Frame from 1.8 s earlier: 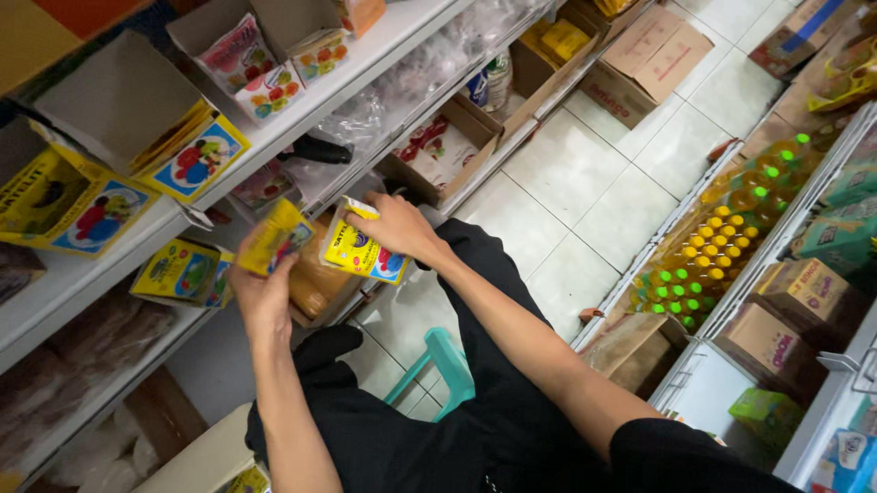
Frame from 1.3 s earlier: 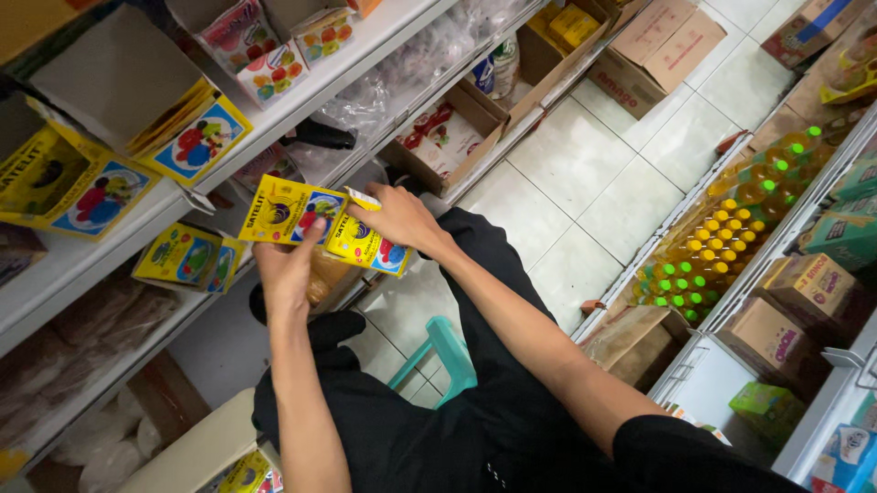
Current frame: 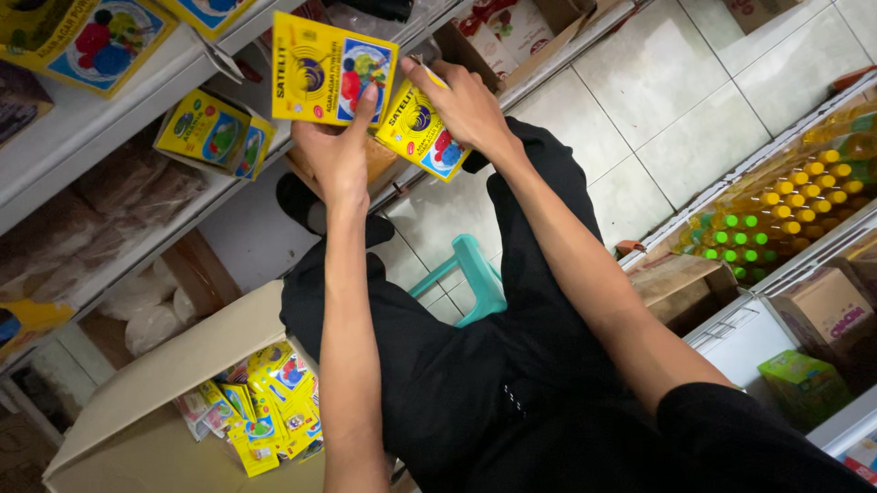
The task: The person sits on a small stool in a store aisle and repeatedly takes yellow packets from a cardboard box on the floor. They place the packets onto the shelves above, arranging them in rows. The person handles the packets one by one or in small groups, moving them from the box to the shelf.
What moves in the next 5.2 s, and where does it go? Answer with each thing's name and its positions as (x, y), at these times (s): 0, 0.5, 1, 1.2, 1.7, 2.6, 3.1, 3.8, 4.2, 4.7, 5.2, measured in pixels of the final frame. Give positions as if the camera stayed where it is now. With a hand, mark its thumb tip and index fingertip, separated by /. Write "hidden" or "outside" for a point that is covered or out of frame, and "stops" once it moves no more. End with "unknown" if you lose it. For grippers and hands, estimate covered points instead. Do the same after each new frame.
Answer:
yellow Satelit display box: (426, 134) (430, 142) (430, 141) (440, 150) (427, 141) (427, 137) (381, 217) (399, 453) (411, 384) stops
bunch of yellow Satelit packets: (333, 73) (340, 85) (346, 89) (361, 93) (380, 99) (407, 109) (368, 213) (387, 438) (395, 360) stops
left hand: (371, 92)/(341, 78) (380, 104)/(345, 84) (386, 120)/(357, 99) (398, 130)/(364, 98) (380, 107)/(361, 83) (418, 121)/(386, 80) (394, 250)/(326, 226) (269, 444)/(247, 437) (306, 377)/(283, 373) (325, 381)/(303, 373) (385, 411)/(371, 408)
right hand: (414, 75)/(412, 70) (430, 77)/(426, 72) (431, 64)/(427, 56) (426, 55)/(426, 93) (405, 54)/(414, 74) (430, 54)/(426, 75) (355, 190)/(365, 183) (373, 422)/(369, 404) (391, 356)/(386, 356) (385, 356)/(379, 359) (395, 356)/(389, 361)

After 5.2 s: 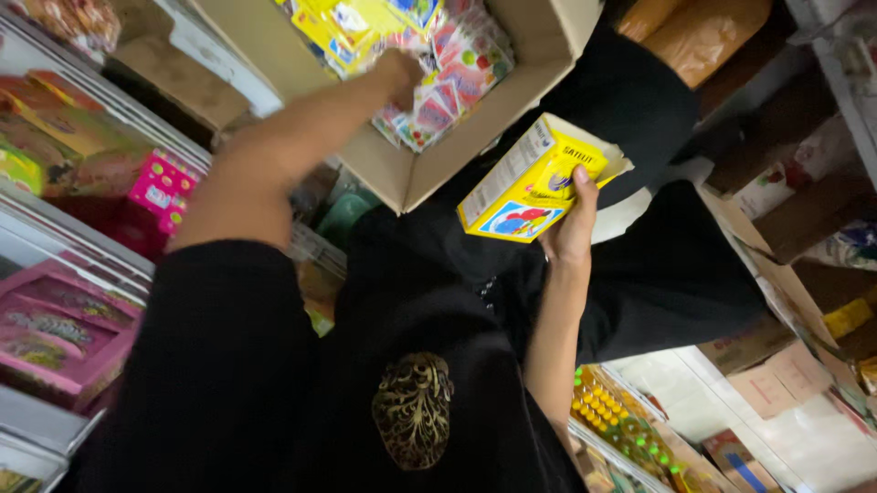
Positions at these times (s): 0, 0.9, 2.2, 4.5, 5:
yellow Satelit display box: (534, 186) (542, 189) (570, 185) (505, 196) (514, 189)
bunch of yellow Satelit packets: (570, 168) (578, 177) (605, 176) (537, 188) (549, 181)
left hand: (403, 115)/(398, 94) (420, 87)/(448, 65) (409, 76)/(415, 42) outside (370, 16)/(363, 4)
right hand: (582, 175)/(557, 159) (593, 179)/(566, 161) (616, 181)/(596, 156) (553, 186)/(530, 164) (566, 181)/(543, 160)

